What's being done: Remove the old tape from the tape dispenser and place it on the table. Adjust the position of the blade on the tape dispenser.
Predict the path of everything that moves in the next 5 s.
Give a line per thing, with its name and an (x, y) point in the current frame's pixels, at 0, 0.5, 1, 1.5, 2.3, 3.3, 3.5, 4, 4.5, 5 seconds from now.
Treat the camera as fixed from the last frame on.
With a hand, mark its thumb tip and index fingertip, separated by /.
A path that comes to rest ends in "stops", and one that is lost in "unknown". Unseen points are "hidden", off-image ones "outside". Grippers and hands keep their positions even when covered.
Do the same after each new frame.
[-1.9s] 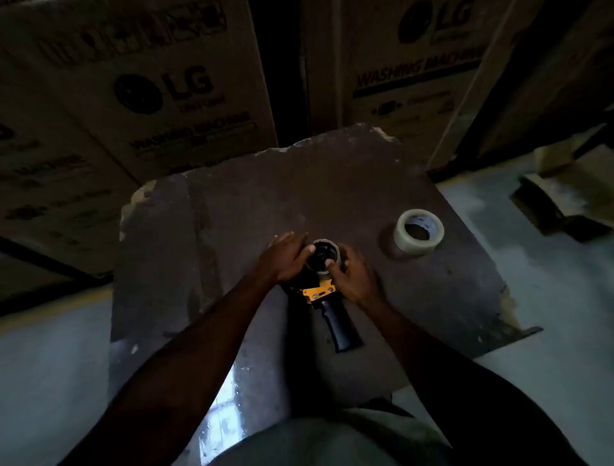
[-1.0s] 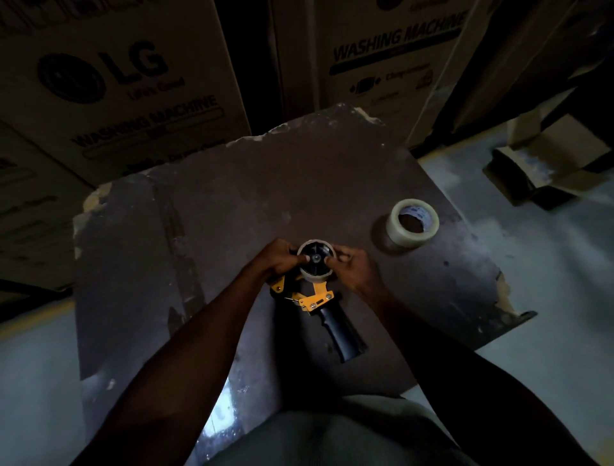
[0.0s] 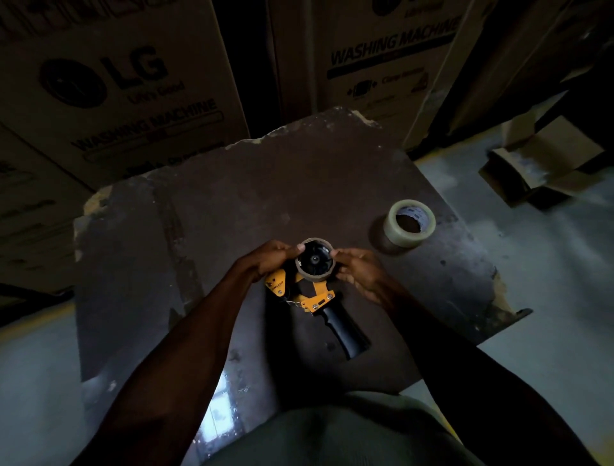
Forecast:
yellow and black tape dispenser: (316, 298) (316, 298) (316, 298) (316, 298) (316, 298) (318, 306) (323, 290) (333, 221) (326, 203) (328, 205)
nearly empty old tape roll: (316, 259) (317, 259) (321, 251) (368, 267) (465, 299) stops
left hand: (304, 247)/(300, 265) (304, 245)/(305, 264) (307, 236)/(308, 252) (342, 259)/(348, 266) (366, 292)/(366, 296) (283, 348)/(291, 349) (280, 321)/(291, 336) (291, 222)/(308, 234) (276, 203)/(290, 203) (271, 213)/(286, 205)
right hand: (332, 254)/(329, 253) (333, 252)/(335, 249) (333, 242)/(335, 242) (386, 262)/(384, 262) (489, 298)/(482, 307) (322, 332)/(326, 332) (321, 322)/(327, 323) (321, 266)/(332, 273) (310, 249)/(317, 257) (306, 250)/(315, 258)

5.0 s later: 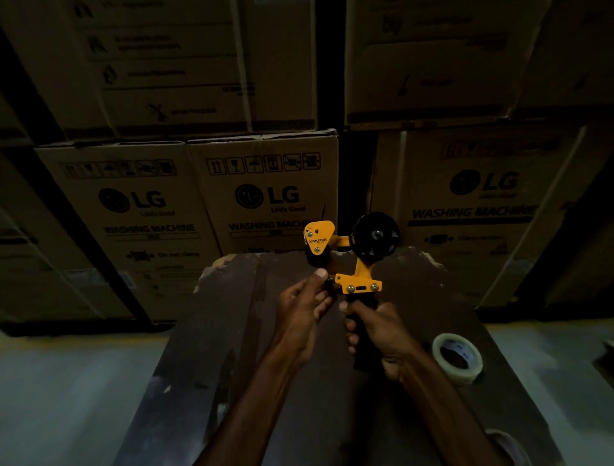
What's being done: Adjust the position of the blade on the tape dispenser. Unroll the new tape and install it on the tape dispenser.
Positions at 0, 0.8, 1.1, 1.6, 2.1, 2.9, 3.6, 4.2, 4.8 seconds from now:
yellow and black tape dispenser: (358, 282) (357, 289) (355, 298) (338, 342) (330, 377) (333, 383) (339, 383) stops
full roll of clear tape: (457, 358) (457, 358) (457, 358) (457, 358) (457, 358) (457, 358) (454, 355) (447, 356) (419, 360)
left hand: (324, 273)/(334, 273) (325, 299)/(336, 303) (322, 311)/(330, 314) (295, 334)/(299, 331) (285, 351)/(291, 349) (314, 365)/(320, 365) (412, 368)/(394, 353) (445, 370)/(427, 362) (421, 349)/(424, 347)
right hand: (338, 306)/(342, 313) (339, 314)/(341, 319) (340, 323)/(339, 329) (330, 369)/(329, 374) (329, 395)/(323, 408) (343, 396)/(357, 420) (426, 371)/(446, 360) (454, 375)/(451, 357) (430, 348)/(438, 371)

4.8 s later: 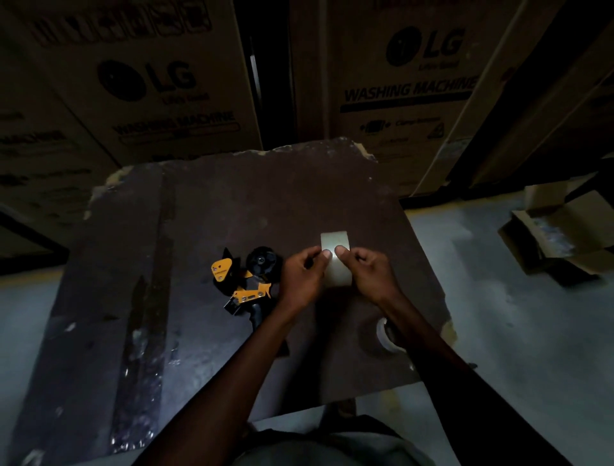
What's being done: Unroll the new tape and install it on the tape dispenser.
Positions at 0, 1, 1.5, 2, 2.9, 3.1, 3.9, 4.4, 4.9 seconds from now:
full roll of clear tape: (335, 258) (243, 261) (235, 261) (246, 263) (232, 263) (234, 262) (235, 273) (241, 279) (241, 267)
left hand: (327, 252)/(331, 249) (242, 251)/(253, 260) (246, 263)/(245, 244) (248, 258)/(255, 253) (233, 240)/(240, 259) (238, 248)/(249, 258) (236, 247)/(229, 233) (231, 245)/(232, 247) (214, 246)/(222, 251)
right hand: (338, 249)/(344, 270) (261, 262)/(259, 258) (251, 239)/(252, 251) (265, 239)/(262, 249) (251, 250)/(251, 255) (250, 239)/(253, 253) (253, 253)/(263, 264) (252, 256)/(260, 266) (239, 247)/(267, 221)

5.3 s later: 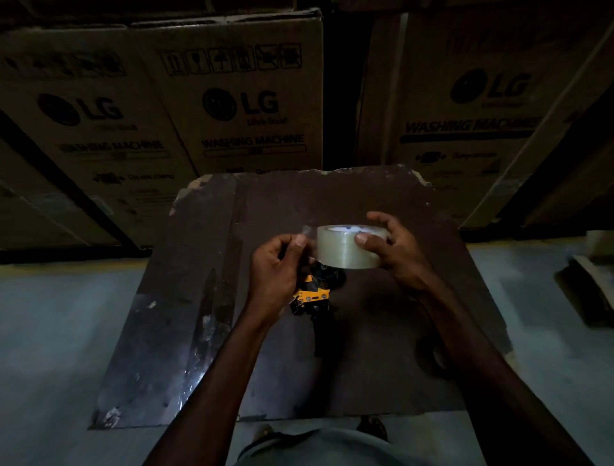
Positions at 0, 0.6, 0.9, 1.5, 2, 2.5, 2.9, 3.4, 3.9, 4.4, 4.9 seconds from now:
full roll of clear tape: (351, 246) (347, 257) (350, 256) (335, 249) (335, 252) (333, 256) (327, 256) stops
left hand: (302, 237)/(311, 245) (293, 239)/(304, 244) (293, 247)/(301, 253) (270, 249)/(277, 251) (278, 263)/(279, 260) (284, 278)/(282, 275) (277, 268)/(279, 268) (307, 253)/(311, 257) (306, 253)/(313, 257) (306, 248)/(312, 250) (304, 246)/(310, 251)
right hand: (359, 238)/(364, 214) (340, 253)/(352, 211) (346, 264)/(343, 214) (334, 278)/(338, 208) (330, 279)/(343, 216) (328, 279)/(337, 227) (323, 278)/(330, 231) (320, 280)/(328, 234) (334, 253)/(339, 268) (337, 251)/(334, 263) (336, 246)/(333, 265)

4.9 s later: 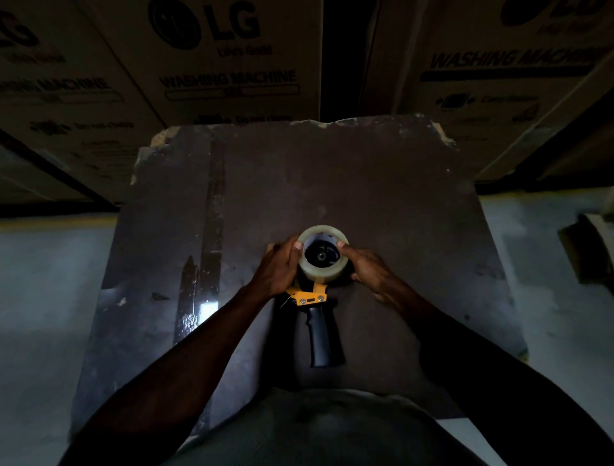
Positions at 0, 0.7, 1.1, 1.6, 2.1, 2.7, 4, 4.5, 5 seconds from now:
left hand: (297, 239)/(305, 240) (299, 247)/(307, 241) (298, 248)/(305, 240) (304, 251)/(311, 255) (307, 252)/(310, 256) (303, 249)/(308, 255) (300, 221)/(295, 245) (302, 227)/(295, 250) (308, 229)/(298, 253)
right hand: (337, 240)/(332, 256) (334, 250)/(338, 274) (336, 249)/(340, 265) (336, 248)/(332, 257) (330, 241)/(330, 257) (333, 236)/(327, 247) (334, 219)/(333, 244) (334, 224)/(334, 251) (337, 227)/(336, 245)

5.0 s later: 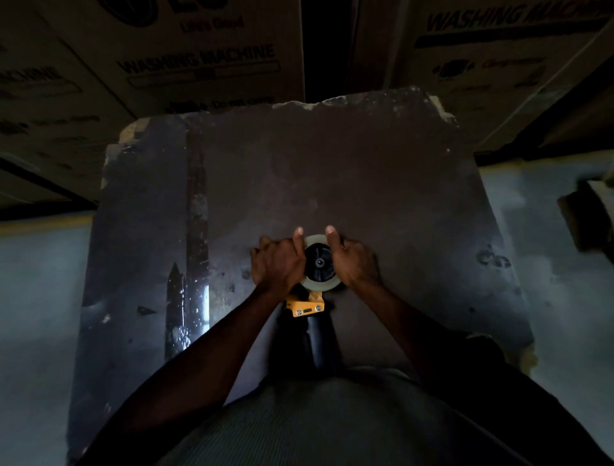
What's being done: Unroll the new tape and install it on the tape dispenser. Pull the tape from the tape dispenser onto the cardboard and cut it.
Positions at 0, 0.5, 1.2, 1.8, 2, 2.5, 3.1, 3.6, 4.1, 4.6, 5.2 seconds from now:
yellow and black tape dispenser: (307, 306) (307, 306) (307, 306) (304, 313) (305, 310) (301, 308) (301, 317) (303, 314) (305, 321) (311, 332) (312, 332)
full roll of clear tape: (319, 262) (316, 264) (318, 264) (319, 268) (320, 266) (318, 265) (313, 274) (312, 273) (314, 278) (318, 289) (319, 289)
left hand: (298, 231)/(290, 255) (304, 284)/(300, 237) (304, 281)/(302, 236) (306, 303)/(293, 288) (313, 297)/(298, 287) (287, 290)/(280, 290) (282, 305)/(280, 306) (260, 327)/(254, 326) (235, 325)/(227, 326) (238, 312)/(235, 312) (263, 300)/(265, 294)
right hand: (330, 227)/(331, 244) (339, 290)/(335, 244) (328, 289)/(333, 237) (330, 295)/(340, 247) (330, 296)/(339, 251) (332, 294)/(339, 249) (295, 336)/(308, 348) (299, 328)/(303, 334) (304, 335)/(307, 339) (316, 348)/(320, 350) (317, 350)/(320, 351)

